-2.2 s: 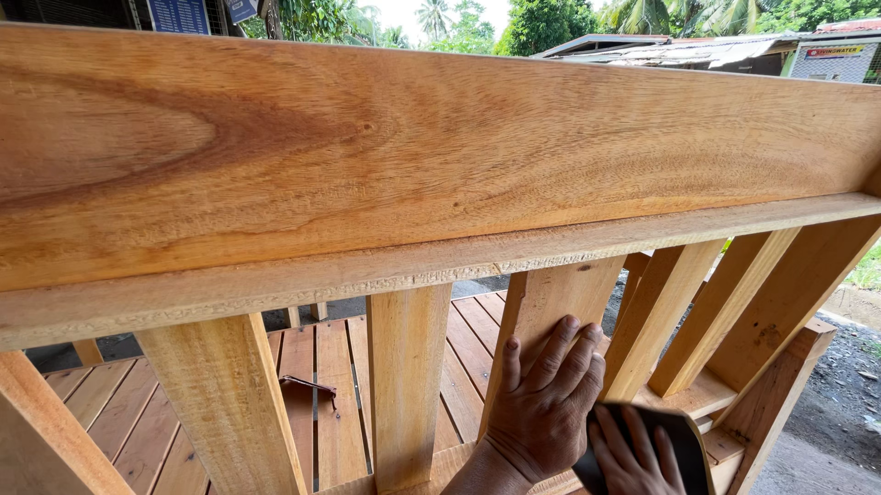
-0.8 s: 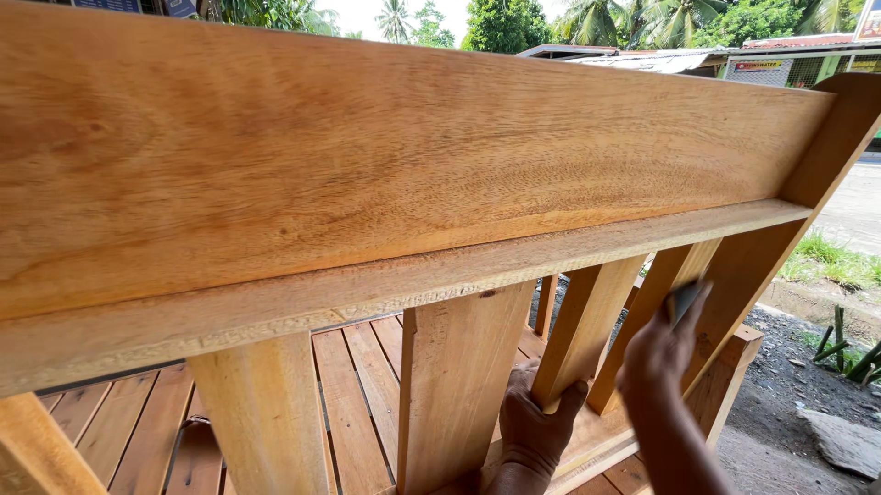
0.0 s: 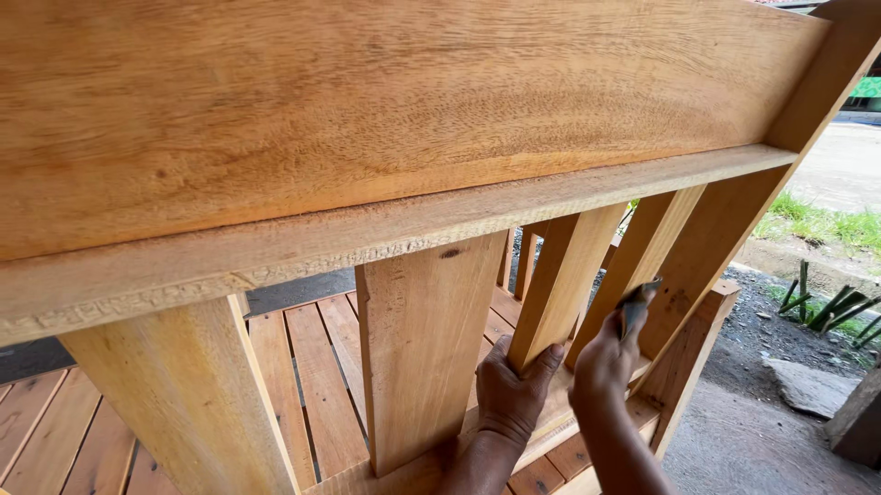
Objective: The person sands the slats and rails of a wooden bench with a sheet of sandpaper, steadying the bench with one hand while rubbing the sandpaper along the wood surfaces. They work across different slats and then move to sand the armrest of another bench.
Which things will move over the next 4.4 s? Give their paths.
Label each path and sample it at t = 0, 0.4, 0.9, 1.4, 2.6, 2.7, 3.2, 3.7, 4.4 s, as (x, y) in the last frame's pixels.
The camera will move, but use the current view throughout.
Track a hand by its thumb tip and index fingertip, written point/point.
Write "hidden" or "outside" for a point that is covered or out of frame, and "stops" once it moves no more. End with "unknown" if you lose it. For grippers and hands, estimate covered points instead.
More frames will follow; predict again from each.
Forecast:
dark gray sandpaper sheet: (635, 308) (636, 309) (638, 314) (643, 330) (684, 217) (651, 268) (644, 284) (634, 304) (661, 255)
right hand: (630, 295)/(662, 279) (630, 294)/(660, 274) (641, 292)/(637, 279) (657, 295)/(638, 289) (650, 242)/(667, 223) (628, 278)/(648, 259) (633, 289)/(646, 268) (628, 298)/(635, 280) (632, 279)/(664, 255)

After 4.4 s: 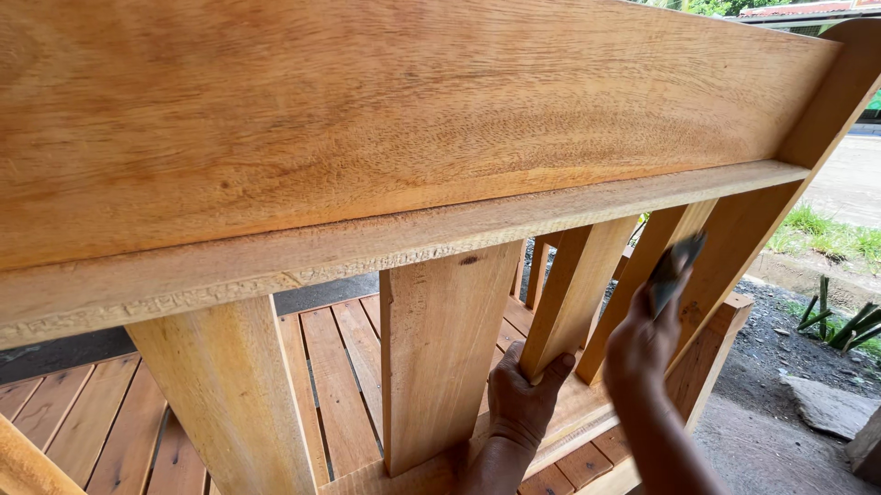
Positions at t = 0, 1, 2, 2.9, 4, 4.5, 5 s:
dark gray sandpaper sheet: (674, 269) (687, 246) (689, 269) (645, 315) (696, 257) (635, 359) (635, 373)
right hand: (646, 293)/(678, 269) (641, 275)/(661, 223) (641, 314)/(618, 279) (616, 334)/(612, 283) (683, 274)/(668, 270) (614, 374)/(623, 351) (619, 383)/(644, 354)

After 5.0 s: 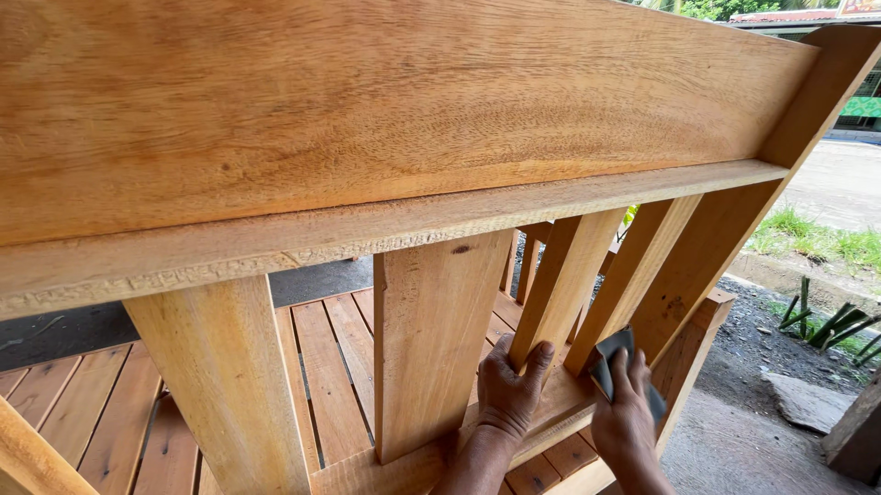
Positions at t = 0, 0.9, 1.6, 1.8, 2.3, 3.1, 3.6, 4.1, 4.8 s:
dark gray sandpaper sheet: (622, 368) (611, 343) (617, 370) (624, 362) (643, 302) (622, 385) (632, 325) (636, 321) (679, 255)
right hand: (606, 378)/(631, 350) (588, 371)/(619, 338) (595, 373)/(614, 329) (594, 366)/(615, 333) (614, 323)/(643, 295) (595, 398)/(625, 363) (614, 326)/(632, 315) (620, 318)/(619, 305) (650, 277)/(645, 268)

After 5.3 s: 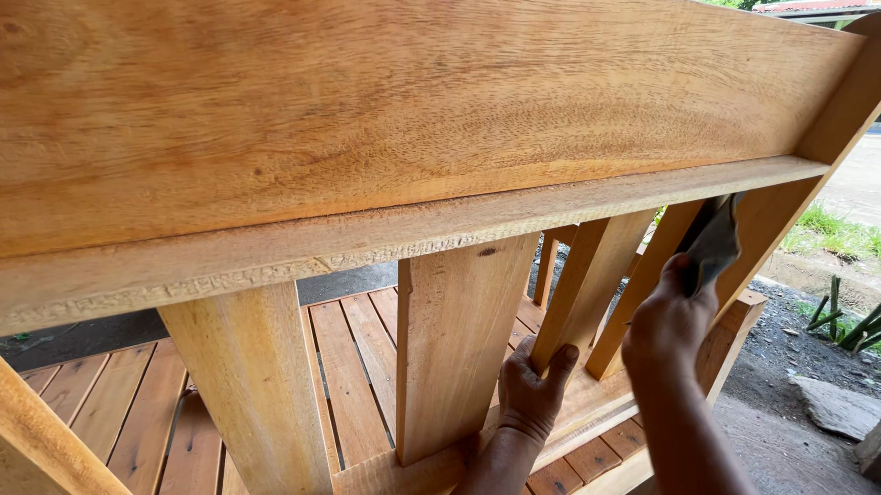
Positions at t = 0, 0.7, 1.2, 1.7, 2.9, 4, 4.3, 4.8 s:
dark gray sandpaper sheet: (712, 242) (657, 322) (670, 330) (669, 306) (708, 227) (595, 321) (606, 310) (604, 305)
left hand: (577, 347)/(561, 350) (576, 347)/(561, 351) (579, 347)/(566, 354) (577, 346)/(564, 353) (580, 347)/(564, 349) (535, 338)/(554, 336) (534, 339)/(550, 343) (539, 339)/(535, 331)
right hand: (671, 271)/(664, 264) (639, 319)/(644, 308) (652, 321)/(651, 313) (643, 318)/(639, 317) (686, 230)/(726, 202) (570, 345)/(594, 299) (581, 331)/(597, 284) (580, 329)/(595, 281)

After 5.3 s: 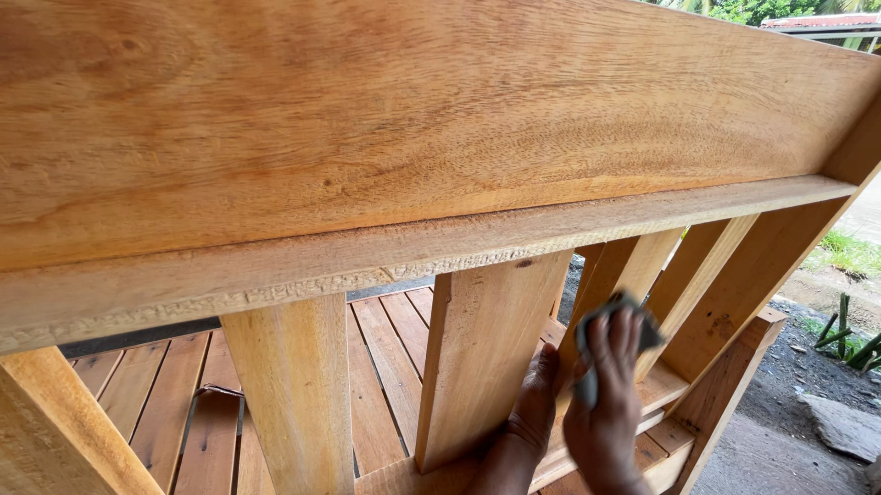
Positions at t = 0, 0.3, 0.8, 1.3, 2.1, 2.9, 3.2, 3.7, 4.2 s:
dark gray sandpaper sheet: (613, 338) (609, 347) (622, 319) (597, 367) (659, 394) (613, 428) (713, 435) (614, 455) (602, 463)
left hand: (542, 348)/(544, 346) (545, 348)/(568, 350) (544, 348)/(554, 347) (544, 345)/(545, 343) (551, 345)/(562, 347) (546, 351)/(550, 351) (566, 387)/(556, 360) stops
right hand: (588, 360)/(592, 316) (582, 370)/(589, 324) (593, 347)/(598, 302) (565, 409)/(579, 362) (640, 413)/(667, 393) (599, 426)/(621, 405) (676, 419)/(692, 392) (588, 461)/(571, 428) (577, 474)/(559, 440)

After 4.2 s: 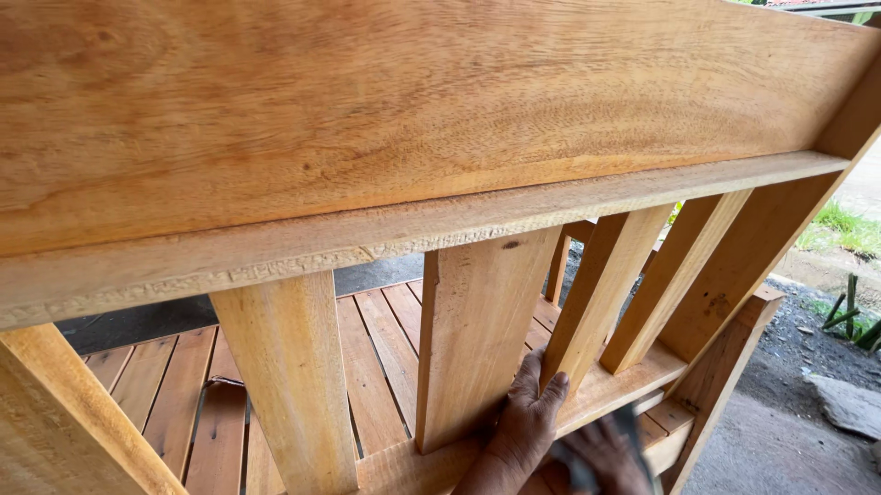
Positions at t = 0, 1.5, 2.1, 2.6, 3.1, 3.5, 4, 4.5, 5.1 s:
dark gray sandpaper sheet: (606, 447) (447, 491) (584, 439) (777, 402) (731, 365) (789, 291) (764, 304) (771, 266) (745, 302)
left hand: (565, 373)/(560, 347) (518, 393)/(537, 412) (549, 444)/(527, 388) (580, 356)/(538, 330) (572, 363)/(549, 348) (570, 365)/(552, 353) (569, 366)/(551, 357) (574, 368)/(556, 355) (574, 367)/(558, 357)
right hand: (581, 458)/(563, 426) (468, 493)/(462, 441) (547, 443)/(548, 405) (739, 400)/(781, 365) (699, 389)/(663, 330) (760, 327)/(724, 265) (725, 326)/(703, 277) (707, 307)/(696, 272) (702, 328)/(683, 295)

